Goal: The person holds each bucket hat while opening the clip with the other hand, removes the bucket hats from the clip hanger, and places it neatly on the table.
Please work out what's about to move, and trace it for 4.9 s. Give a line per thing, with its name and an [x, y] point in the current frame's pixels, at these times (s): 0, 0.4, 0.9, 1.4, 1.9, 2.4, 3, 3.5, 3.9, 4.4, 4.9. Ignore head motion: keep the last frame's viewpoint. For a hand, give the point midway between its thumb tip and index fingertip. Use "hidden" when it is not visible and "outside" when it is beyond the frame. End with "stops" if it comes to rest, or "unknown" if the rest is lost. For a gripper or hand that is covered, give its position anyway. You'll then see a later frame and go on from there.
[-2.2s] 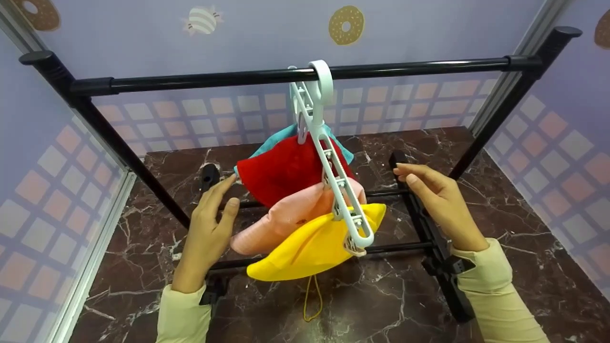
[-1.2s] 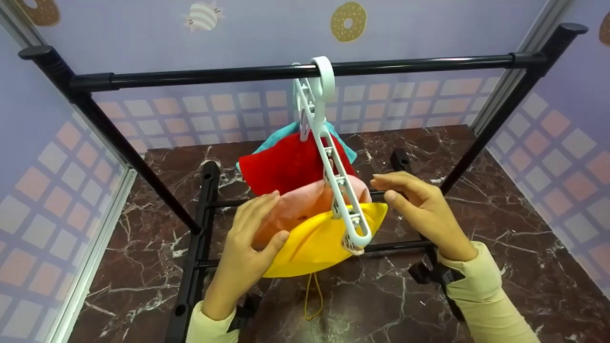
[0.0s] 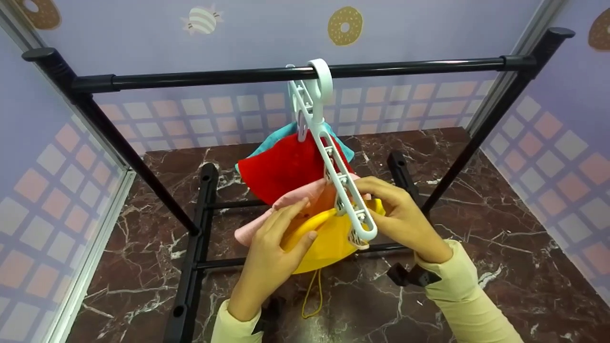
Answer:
yellow bucket hat: [324, 242] [324, 242] [324, 251] [319, 253] stops
left hand: [311, 213] [316, 214] [316, 219] [312, 223] stops
right hand: [345, 196] [341, 195] [335, 196] [330, 198] [329, 200] [330, 200] [331, 199] stops

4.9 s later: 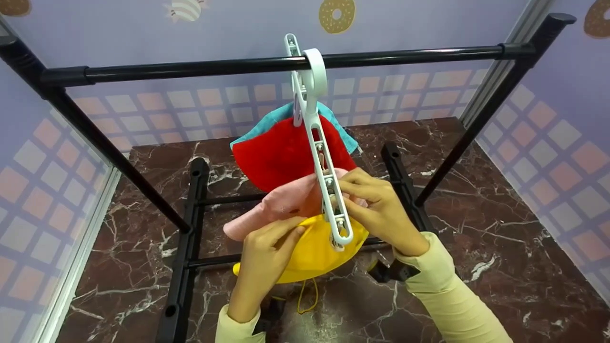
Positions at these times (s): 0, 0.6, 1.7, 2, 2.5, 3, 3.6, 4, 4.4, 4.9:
yellow bucket hat: [310, 251] [303, 250] [290, 253] [284, 254] [278, 255] [276, 259] [270, 264] [261, 267] [245, 273] [225, 274]
pale blue clip hanger: [317, 138] [317, 137] [316, 138] [317, 138] [316, 138] [322, 139] [305, 139] stops
left hand: [303, 221] [296, 222] [281, 226] [270, 226] [265, 227] [260, 230] [252, 236] [242, 237] [217, 241] [190, 244]
right hand: [327, 190] [326, 191] [326, 191] [327, 191] [326, 193] [332, 190] [357, 178] [365, 177] [374, 181] [374, 183]

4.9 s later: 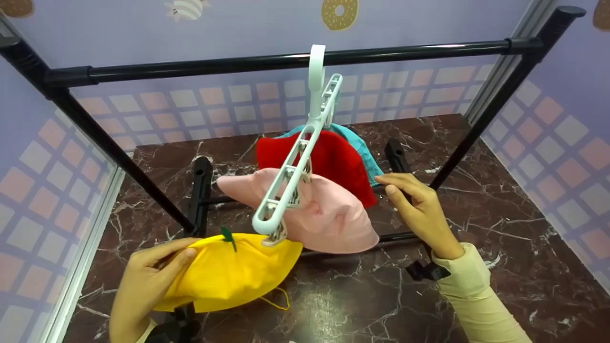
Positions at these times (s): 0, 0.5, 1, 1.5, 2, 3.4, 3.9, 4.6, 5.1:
yellow bucket hat: [229, 272] [203, 274] [171, 278] [148, 280] [138, 286] [124, 296] [127, 295] [131, 293] [129, 297]
left hand: [194, 243] [159, 247] [119, 256] [83, 268] [67, 280] [52, 316] unknown

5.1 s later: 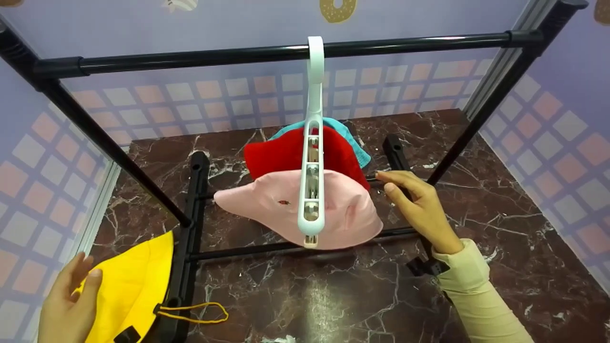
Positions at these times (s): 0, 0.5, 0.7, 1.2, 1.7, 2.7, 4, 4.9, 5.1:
left hand: [87, 255] [136, 234] [163, 224] [223, 204] [258, 188] [295, 174] [307, 173] [310, 177] unknown
right hand: [379, 178] [375, 174] [371, 172] [360, 166] [348, 164] [324, 160] [314, 159] [317, 161] unknown

